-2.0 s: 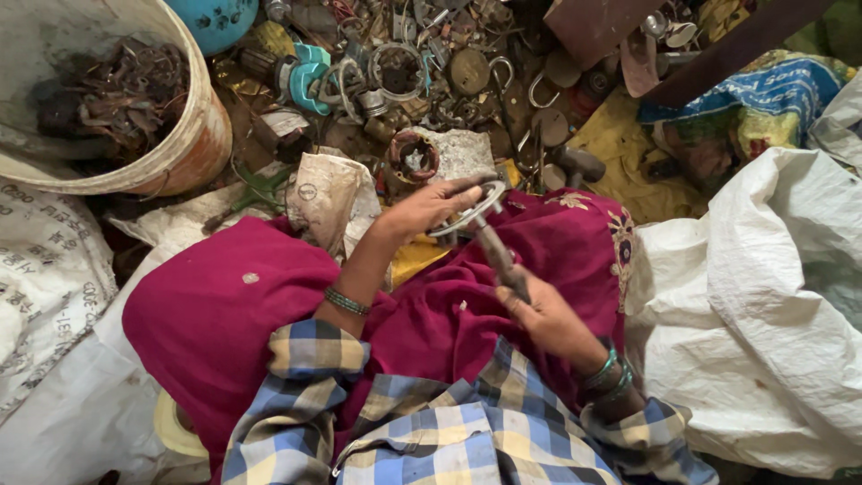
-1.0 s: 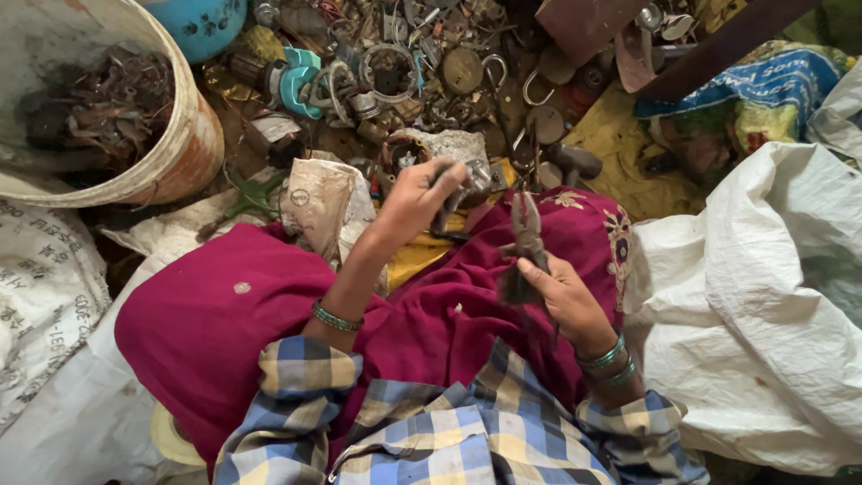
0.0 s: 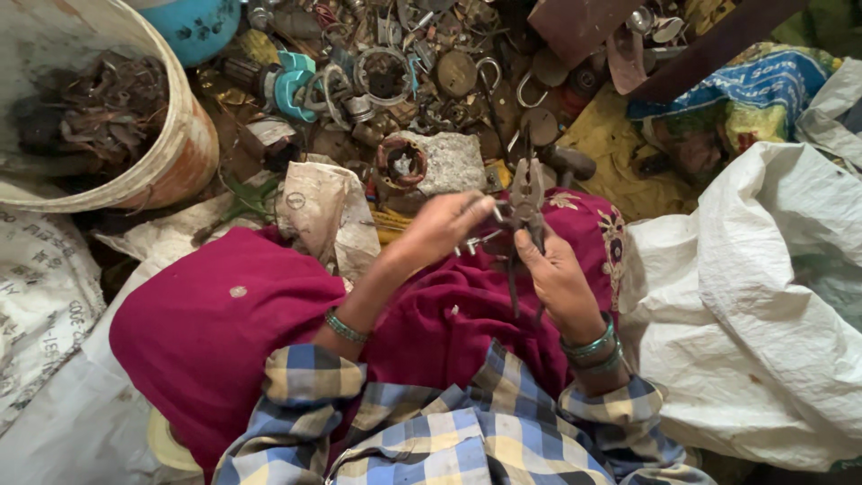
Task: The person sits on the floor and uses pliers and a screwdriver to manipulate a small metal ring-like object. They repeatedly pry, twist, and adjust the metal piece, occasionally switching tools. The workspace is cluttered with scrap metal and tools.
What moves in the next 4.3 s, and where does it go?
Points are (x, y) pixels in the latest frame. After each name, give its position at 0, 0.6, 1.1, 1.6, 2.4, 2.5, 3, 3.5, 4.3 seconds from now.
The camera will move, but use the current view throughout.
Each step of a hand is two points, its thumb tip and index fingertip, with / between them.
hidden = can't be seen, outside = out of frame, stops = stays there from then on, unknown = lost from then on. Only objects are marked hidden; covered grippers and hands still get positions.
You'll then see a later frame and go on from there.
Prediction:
silver metal ring with screws: (482, 226) (476, 209) (480, 206) (486, 203) (477, 181) (470, 176) (471, 176) (474, 170) (475, 188)
rusty metal pliers: (525, 226) (503, 264) (507, 259) (511, 262) (512, 235) (508, 242) (508, 242) (508, 243) (513, 228)
left hand: (490, 204)/(492, 219) (474, 184)/(482, 196) (485, 188)/(481, 209) (494, 198)/(477, 200) (473, 175)/(477, 185) (472, 178)/(474, 184) (492, 193)/(484, 186) (493, 200)/(487, 189) (506, 212)/(465, 148)
right hand: (520, 234)/(500, 225) (499, 277)/(479, 278) (503, 274)/(491, 280) (503, 273)/(510, 290) (501, 252)/(502, 251) (497, 250)/(485, 255) (502, 246)/(481, 245) (501, 245)/(488, 250) (501, 243)/(499, 251)

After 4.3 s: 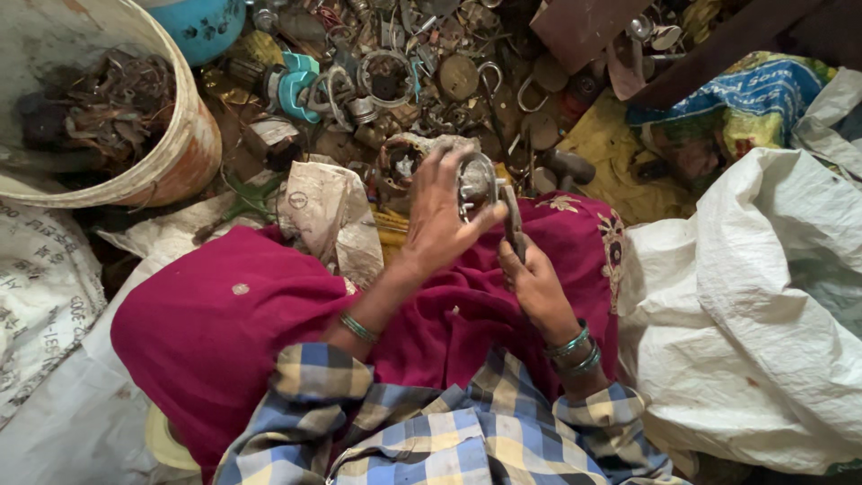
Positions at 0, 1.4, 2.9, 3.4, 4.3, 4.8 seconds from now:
silver metal ring with screws: (475, 189) (464, 219) (458, 206) (400, 160) (400, 161) (376, 136)
rusty metal pliers: (513, 229) (503, 261) (506, 226) (515, 169) (493, 194) (493, 194)
left hand: (506, 212)/(466, 149) (472, 190)/(492, 205) (478, 180)/(484, 167) (372, 124)/(398, 127) (369, 119)/(397, 139) (343, 106)/(358, 116)
right hand: (502, 243)/(500, 252) (500, 272)/(479, 281) (508, 237)/(518, 236) (494, 170)/(493, 168) (428, 236)/(426, 226) (432, 236)/(427, 218)

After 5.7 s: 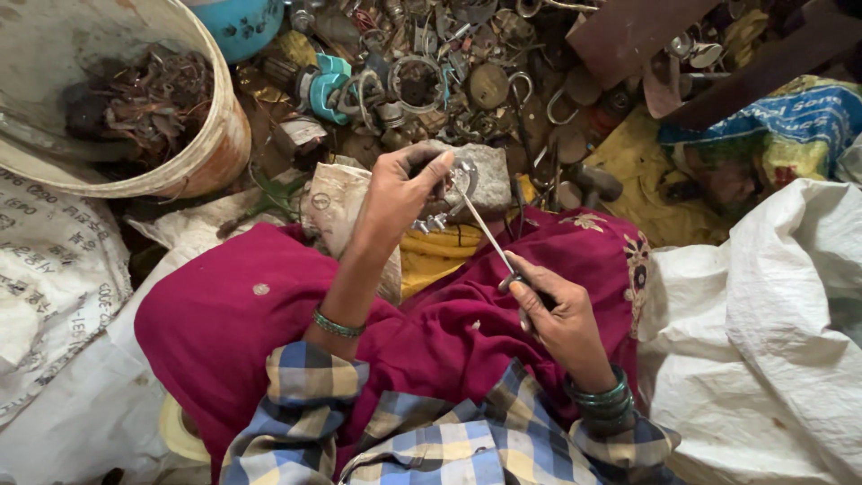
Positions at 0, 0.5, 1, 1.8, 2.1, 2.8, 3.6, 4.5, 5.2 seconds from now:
silver metal ring with screws: (446, 191) (449, 187) (453, 189) (455, 190) (430, 173) (460, 201) (459, 202) (456, 190) (461, 200)
screwdriver with dark green handle: (504, 259) (505, 263) (511, 259) (518, 241) (549, 253) (527, 258) (528, 257) (524, 248) (557, 241)
left hand: (449, 157)/(455, 164) (455, 159)/(456, 153) (454, 164)/(454, 157) (464, 171)/(461, 157) (422, 141)/(434, 140) (455, 165)/(468, 162) (461, 169)/(468, 158) (463, 182)/(461, 167) (462, 175)/(466, 163)
right hand: (515, 288)/(508, 256) (525, 287)/(508, 262) (529, 283)/(515, 257) (529, 273)/(526, 239) (552, 280)/(545, 248) (537, 296)/(539, 260) (539, 294)/(542, 259) (552, 286)/(533, 253) (565, 265)/(586, 249)

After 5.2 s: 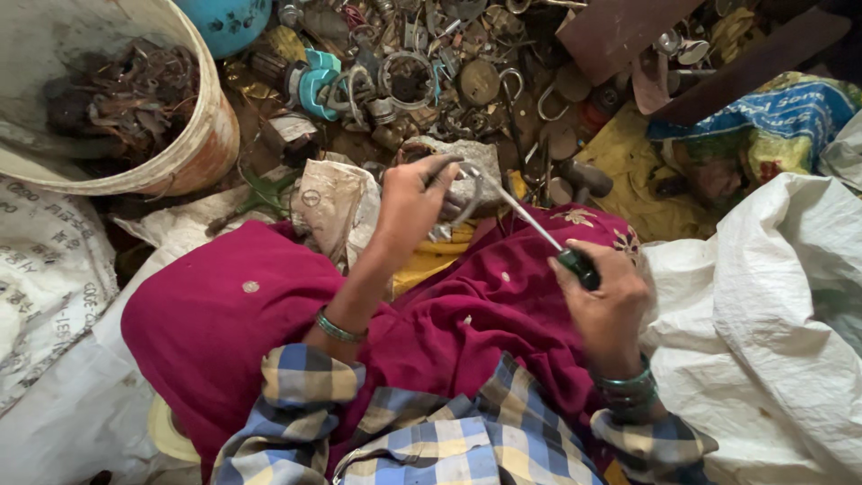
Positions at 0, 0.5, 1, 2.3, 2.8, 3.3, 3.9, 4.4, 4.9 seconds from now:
silver metal ring with screws: (453, 197) (461, 207) (459, 208) (461, 189) (455, 188) (455, 187) (460, 183) (456, 180) (400, 155)
screwdriver with dark green handle: (547, 236) (533, 254) (533, 256) (531, 260) (534, 253) (535, 246) (536, 246) (535, 241) (463, 254)
left hand: (453, 172)/(457, 160) (454, 168)/(467, 166) (460, 168)/(472, 163) (466, 181)/(470, 165) (463, 180)/(465, 163) (460, 180)/(461, 165) (462, 178)/(463, 161) (459, 173)/(456, 158) (380, 122)/(386, 109)
right hand: (556, 260)/(576, 244) (552, 284)/(549, 259) (555, 288)/(551, 263) (553, 291)/(543, 274) (551, 280)/(553, 254) (554, 279)/(556, 252) (547, 273)/(555, 256) (559, 267)/(567, 240) (476, 273)/(483, 254)

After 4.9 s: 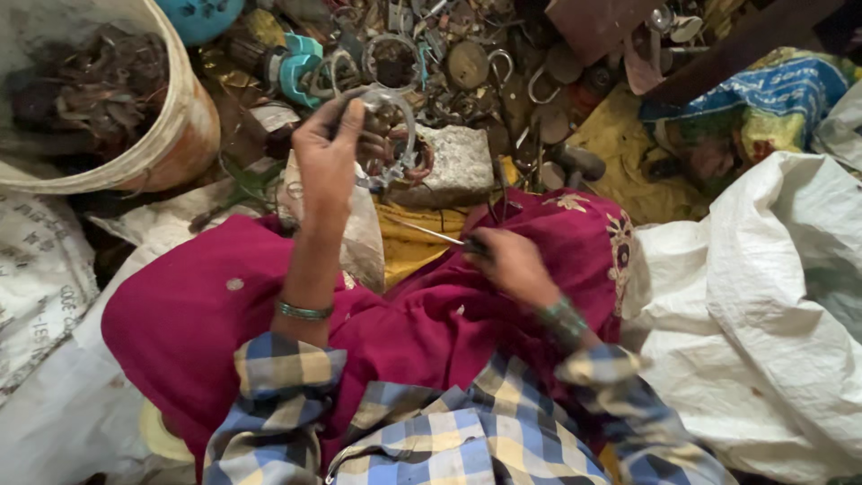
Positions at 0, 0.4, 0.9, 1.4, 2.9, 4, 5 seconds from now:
silver metal ring with screws: (381, 139) (397, 144) (400, 135) (416, 148) (445, 155) stops
rusty metal pliers: (498, 193) (505, 164) (510, 143) (530, 140) (478, 192) (479, 198) (486, 202)
screwdriver with dark green handle: (451, 240) (437, 193) stops
left hand: (359, 104)/(364, 91) (376, 121)/(378, 111) (374, 109)/(387, 111) (400, 125)/(403, 118) (444, 154)/(448, 134) (448, 158)/(452, 138) (454, 160)/(456, 141)
right hand: (465, 259)/(471, 239) (479, 208)/(475, 200) (495, 159)/(495, 158) (503, 147)/(514, 159) (481, 248)/(478, 249) (488, 244)/(480, 248) (484, 251)/(476, 245)

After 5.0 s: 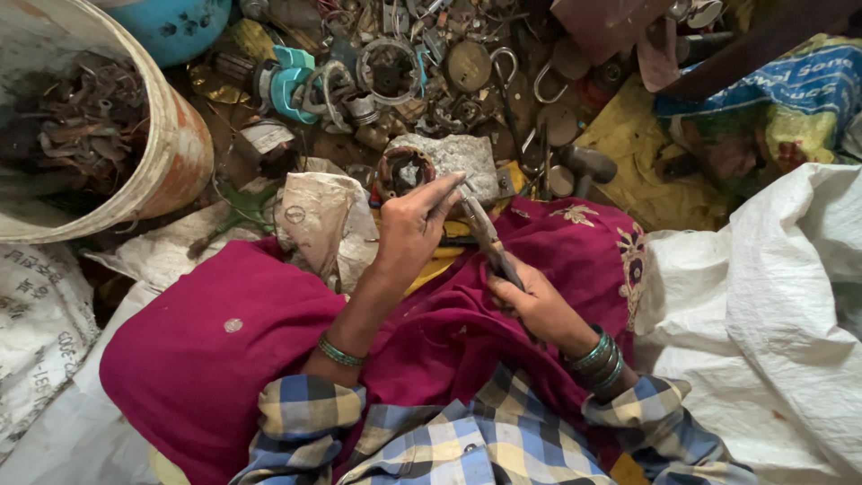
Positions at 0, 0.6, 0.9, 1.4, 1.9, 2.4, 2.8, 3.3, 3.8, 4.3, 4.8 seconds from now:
silver metal ring with screws: (451, 191) (452, 187) (453, 187) (453, 187) (456, 179) (474, 194) (477, 197) (478, 195) (475, 195) (447, 190) (423, 188)
rusty metal pliers: (494, 251) (495, 244) (498, 244) (501, 243) (503, 243) (508, 263) (507, 266) (510, 266) (510, 265) (532, 233) (526, 154)
left hand: (459, 193)/(460, 173) (456, 190)/(458, 166) (456, 189)/(458, 167) (455, 188)/(457, 165) (457, 188)/(460, 161) (463, 189)/(469, 167) (469, 196)/(475, 172) (467, 195)/(473, 171) (465, 193)/(472, 169) (440, 172)/(446, 152) (416, 165)/(417, 152)
right hand: (493, 282)/(484, 275) (498, 279)/(497, 271) (499, 273)/(498, 260) (505, 270)/(505, 250) (509, 271)/(507, 250) (511, 291)/(485, 269) (513, 291)/(487, 277) (521, 291)/(482, 274) (524, 293)/(487, 274) (533, 266)/(509, 248) (505, 168)/(520, 162)

